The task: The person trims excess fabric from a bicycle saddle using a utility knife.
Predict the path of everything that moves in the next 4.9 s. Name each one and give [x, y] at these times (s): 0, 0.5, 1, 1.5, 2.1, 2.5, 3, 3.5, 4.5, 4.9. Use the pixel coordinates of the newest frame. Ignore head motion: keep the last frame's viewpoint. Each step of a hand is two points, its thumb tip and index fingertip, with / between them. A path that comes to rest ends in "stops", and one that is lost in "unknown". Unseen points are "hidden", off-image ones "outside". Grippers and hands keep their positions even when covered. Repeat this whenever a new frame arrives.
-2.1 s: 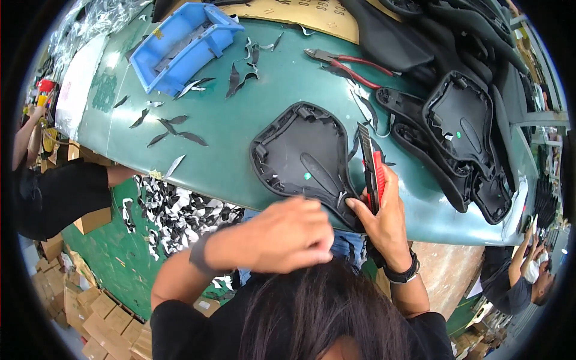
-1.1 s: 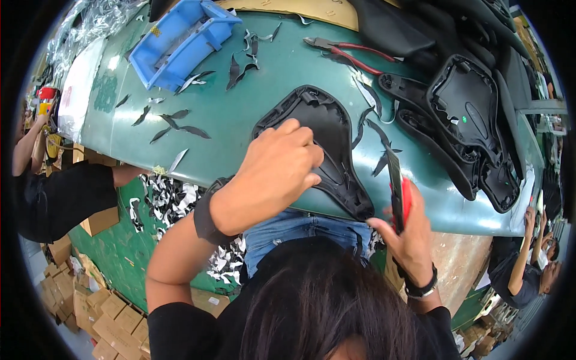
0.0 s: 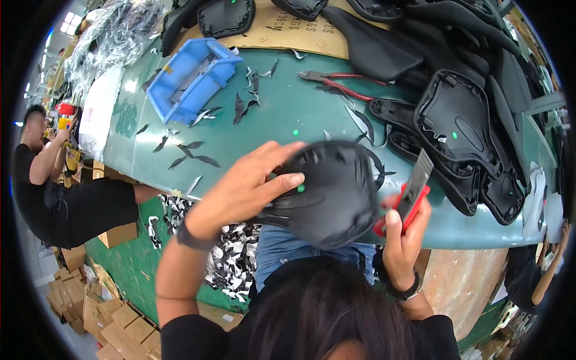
red utility knife: [409, 196] [352, 190] [366, 197] [366, 213] [366, 215] [358, 206] [337, 211] [334, 158] [353, 173] [349, 172]
black bicycle saddle: [320, 193] [292, 187] [290, 186] [290, 187] [293, 198] [281, 181] [283, 190] [289, 187] [300, 168] [304, 172]
gray-white fabric scrap: hidden hidden hidden [327, 205] [308, 93] [311, 85] stops
left hand: [298, 171]/[299, 145] [329, 195]/[320, 194] [329, 199]/[320, 204] [326, 217]/[312, 220] [298, 172]/[296, 148] [272, 200]/[257, 177] [280, 208]/[261, 193] [287, 211]/[266, 197] [315, 145]/[314, 159] [281, 137]/[267, 130]
right hand: [380, 215]/[398, 187] [351, 211]/[353, 183] [380, 213]/[351, 191] [370, 233]/[361, 202] [371, 232]/[369, 198] [358, 225]/[366, 192] [338, 236]/[348, 194] [323, 193]/[336, 151] [356, 203]/[356, 165] [342, 191]/[355, 163]

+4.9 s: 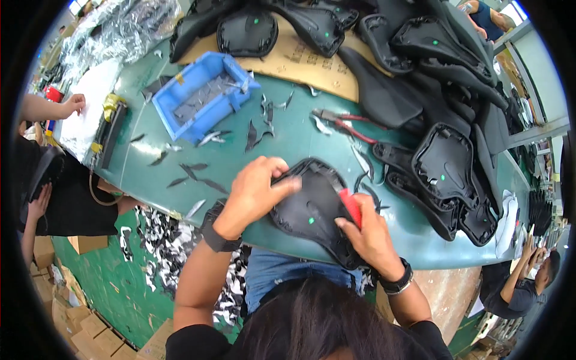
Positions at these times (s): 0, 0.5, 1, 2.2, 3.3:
red utility knife: [350, 207] [402, 192] [421, 198] [384, 264] [370, 238]
black bicycle saddle: [383, 94] [383, 94] [373, 67] [332, 203] [328, 189]
left hand: [294, 173]/[277, 163] [328, 46]/[325, 57] [362, 40]/[344, 36] [313, 238]/[319, 209] [312, 203]/[292, 176]
right hand: [343, 224]/[355, 199] [381, 207]/[399, 189] [397, 207]/[414, 190] [381, 277]/[387, 249] [365, 247]/[370, 224]

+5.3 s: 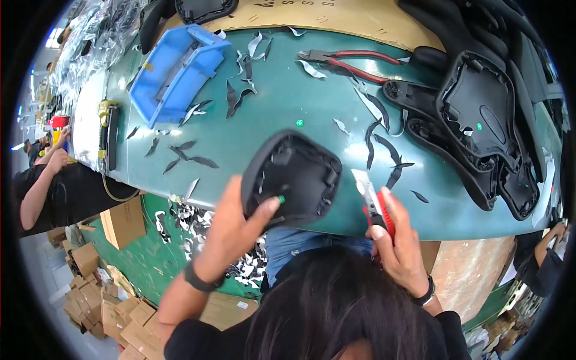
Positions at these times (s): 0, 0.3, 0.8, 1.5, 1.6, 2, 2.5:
red utility knife: [375, 206] [355, 206] [363, 226] [368, 110] [371, 103] [378, 171] [396, 149]
black bicycle saddle: [291, 183] [288, 186] [300, 194] [315, 180] [315, 180] [320, 171] [291, 136]
left hand: [278, 197]/[269, 172] [282, 209]/[268, 189] [292, 220]/[273, 208] [360, 249]/[351, 258] [350, 214]/[337, 213] [338, 158]/[336, 164] [260, 96]/[271, 103]
right hand: [379, 227]/[388, 189] [357, 226]/[365, 188] [356, 262]/[366, 216] [355, 152]/[361, 114] [356, 149]/[362, 110] [384, 202]/[382, 153] [371, 166]/[389, 125]

